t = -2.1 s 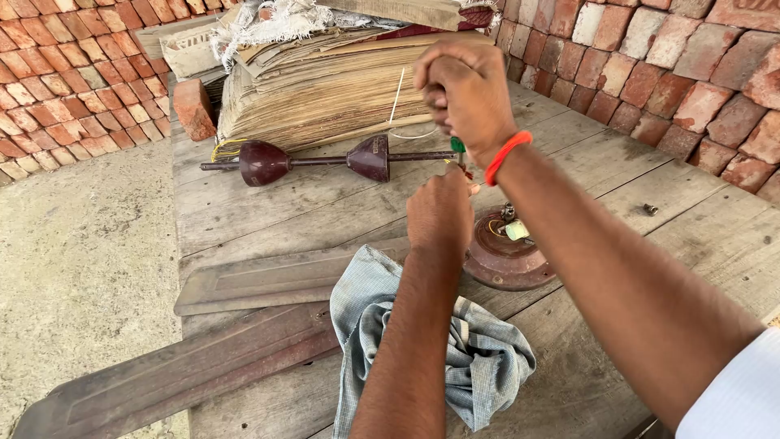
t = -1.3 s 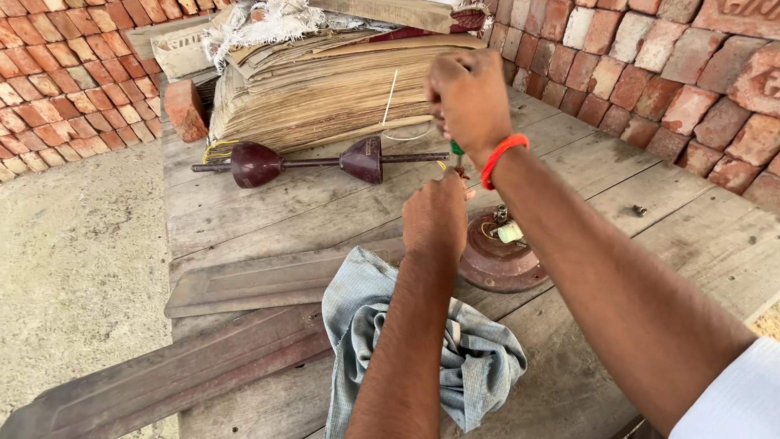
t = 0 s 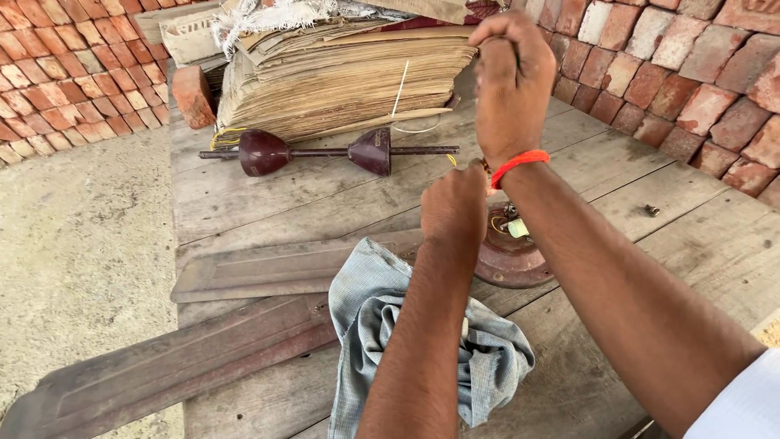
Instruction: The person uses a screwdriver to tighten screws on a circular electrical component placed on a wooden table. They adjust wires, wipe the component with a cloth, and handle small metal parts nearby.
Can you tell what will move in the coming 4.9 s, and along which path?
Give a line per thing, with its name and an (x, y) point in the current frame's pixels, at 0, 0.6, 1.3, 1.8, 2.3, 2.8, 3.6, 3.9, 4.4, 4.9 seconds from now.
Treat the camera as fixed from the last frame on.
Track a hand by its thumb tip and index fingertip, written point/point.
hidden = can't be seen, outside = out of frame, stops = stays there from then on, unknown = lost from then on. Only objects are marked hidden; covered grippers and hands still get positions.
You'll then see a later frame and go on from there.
green-handled screwdriver with yellow shaft: (484, 165) (489, 154) (480, 117) (472, 90) (446, 96) (465, 162) (477, 122) (509, 123) (472, 200) (472, 205)
left hand: (486, 189)/(477, 183) (486, 189)/(478, 179) (469, 200)/(471, 196) (465, 194)/(464, 185) (460, 196)/(454, 187) (467, 107)/(472, 59) (491, 127)/(482, 101) (515, 138)/(507, 129) (471, 142)/(465, 136) (471, 145)/(473, 138)
right hand: (497, 49)/(474, 59) (494, 57)/(478, 75) (497, 45)/(480, 56) (488, 53)/(471, 114) (457, 54)/(440, 89) (470, 31)/(442, 73) (493, 25)/(477, 51) (524, 27)/(513, 53) (476, 22)/(450, 20) (483, 8)/(455, 8)

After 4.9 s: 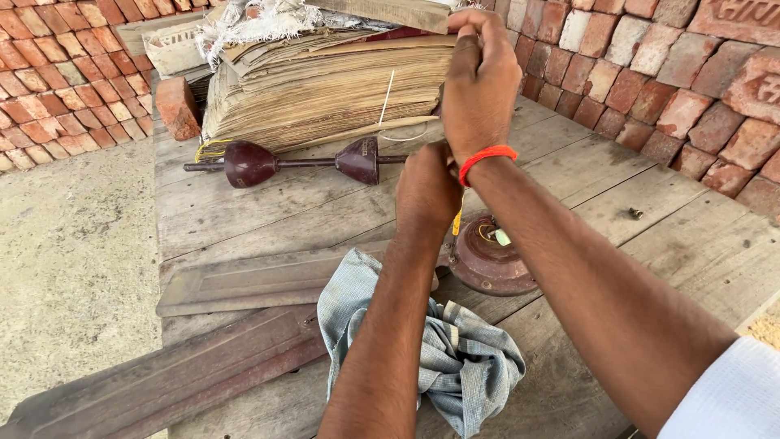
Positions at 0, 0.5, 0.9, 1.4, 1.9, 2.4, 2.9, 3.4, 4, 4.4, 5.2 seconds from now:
green-handled screwdriver with yellow shaft: (457, 219) (446, 168) (451, 212) (448, 225) (447, 158) (439, 160) (454, 155) (452, 151) (449, 145) (456, 155) (451, 156)
left hand: (455, 159)/(457, 151) (456, 167)/(450, 171) (448, 173)/(441, 162) (451, 175)/(444, 169) (458, 185)/(443, 176) (456, 181)/(440, 184) (466, 181)/(449, 181) (453, 181)/(453, 177) (455, 183)/(449, 179) (450, 183)/(450, 173) (466, 188)/(448, 189)
right hand: (465, 26)/(438, 25) (424, 63)/(397, 42) (434, 44)/(412, 29) (454, 45)/(434, 53) (443, 53)/(427, 53) (416, 68)/(390, 61) (430, 57)/(424, 68) (466, 39)/(444, 52) (435, 58)/(415, 68) (449, 48)/(424, 59) (437, 64)/(413, 71)

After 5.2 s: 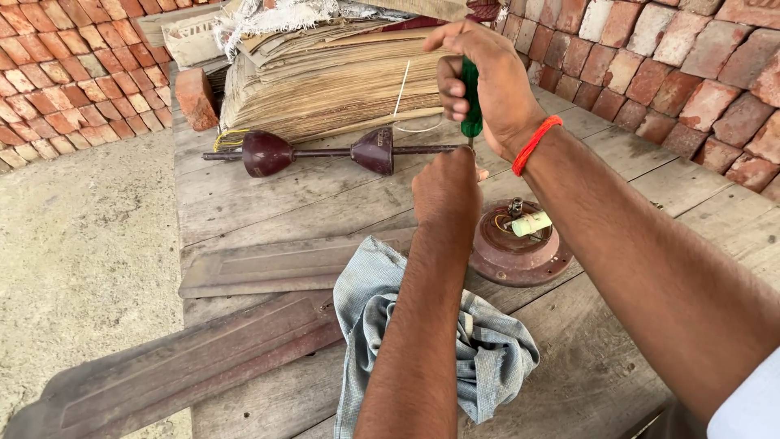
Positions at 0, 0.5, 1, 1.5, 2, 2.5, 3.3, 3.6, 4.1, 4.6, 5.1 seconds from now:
green-handled screwdriver with yellow shaft: (470, 140) (471, 143) (472, 141) (469, 142) (468, 141) (467, 142) (463, 133) (452, 133) (467, 153) (459, 147) (484, 147)
left hand: (485, 173)/(467, 175) (471, 175)/(467, 172) (469, 178)/(467, 173) (483, 176)/(464, 171) (478, 178)/(462, 175) (482, 178)/(461, 174) (466, 180)/(464, 171) (468, 172)/(461, 173) (467, 179)/(459, 174) (470, 186)/(453, 182) (489, 181)/(473, 186)
right hand: (458, 43)/(433, 53) (452, 45)/(435, 70) (456, 39)/(447, 77) (453, 40)/(449, 78) (453, 42)/(447, 80) (452, 43)/(448, 83) (462, 41)/(457, 75) (445, 38)/(441, 80) (455, 36)/(447, 75) (426, 15)/(412, 57) (492, 2)/(480, 47)

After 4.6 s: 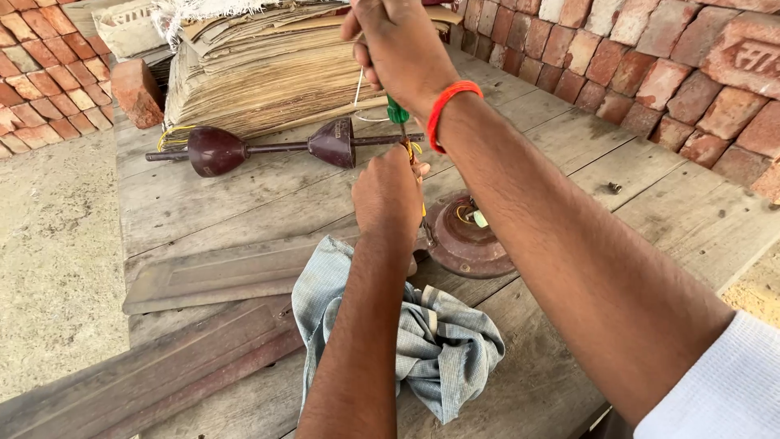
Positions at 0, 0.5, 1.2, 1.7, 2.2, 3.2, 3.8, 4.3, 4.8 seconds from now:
green-handled screwdriver with yellow shaft: (405, 134) (430, 133) (428, 161) (399, 158) (420, 145) (424, 138) (436, 139) (448, 154) (469, 143)
left hand: (421, 175)/(403, 172) (440, 169)/(425, 174) (418, 181)/(420, 179) (419, 183)/(405, 180) (429, 187)/(422, 186) (433, 191)/(418, 189) (433, 206)/(423, 200) (428, 240)/(418, 235) (426, 236)/(419, 236)
right hand: outside/(343, 36) outside/(417, 24) outside/(410, 49) (361, 30)/(355, 63) (400, 6)/(409, 66) (409, 11)/(408, 58) outside/(428, 38) (430, 48)/(444, 87) (471, 72)/(466, 111)

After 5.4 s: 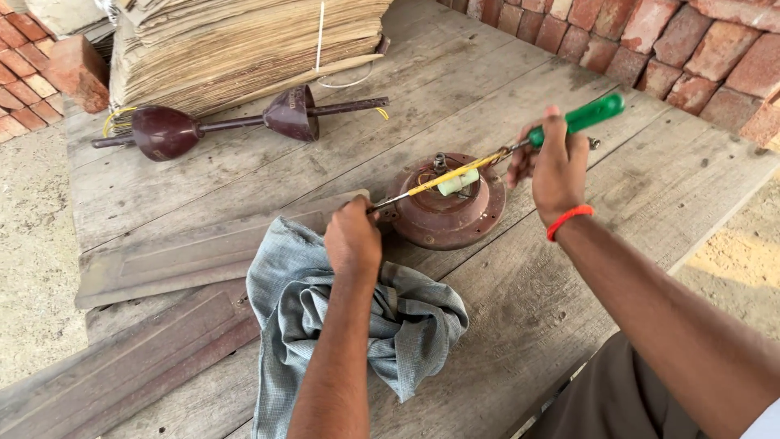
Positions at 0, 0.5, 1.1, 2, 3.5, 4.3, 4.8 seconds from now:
green-handled screwdriver with yellow shaft: (494, 159) (493, 186) (510, 171) (572, 162) (560, 165) stops
small metal screw: hidden (352, 211) (366, 202) (517, 140) hidden hidden (468, 197)
left hand: (376, 212)/(368, 211) (361, 213)/(358, 210) (377, 199)/(375, 195) (526, 143)/(520, 139) (533, 201)/(538, 176) (515, 197)/(524, 176) (385, 219)/(387, 206)
right hand: (557, 109)/(526, 140) (532, 160)/(522, 173) (563, 151)/(553, 165) (600, 158)/(590, 164) (580, 166)/(577, 163) (547, 153)/(547, 151) (475, 200)/(473, 190)

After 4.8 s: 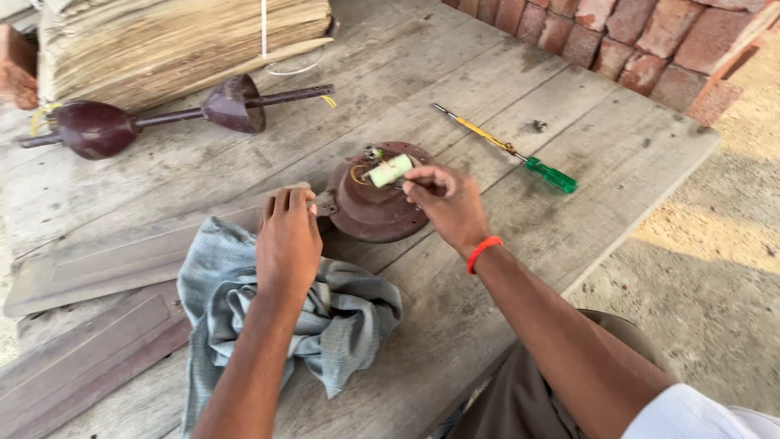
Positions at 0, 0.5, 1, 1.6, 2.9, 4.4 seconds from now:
small metal screw: (401, 184) (392, 186) (387, 192) (387, 198) (393, 196) (419, 166)
left hand: (314, 210)/(315, 196) (326, 212)/(326, 204) (325, 213)/(324, 210) (381, 196)/(383, 195) (391, 196)/(392, 194) (421, 184)/(419, 160)
right hand: (408, 187)/(406, 177) (395, 192)/(396, 178) (385, 203)/(389, 192) (393, 207)/(393, 194) (395, 206)/(392, 195) (426, 171)/(422, 164)

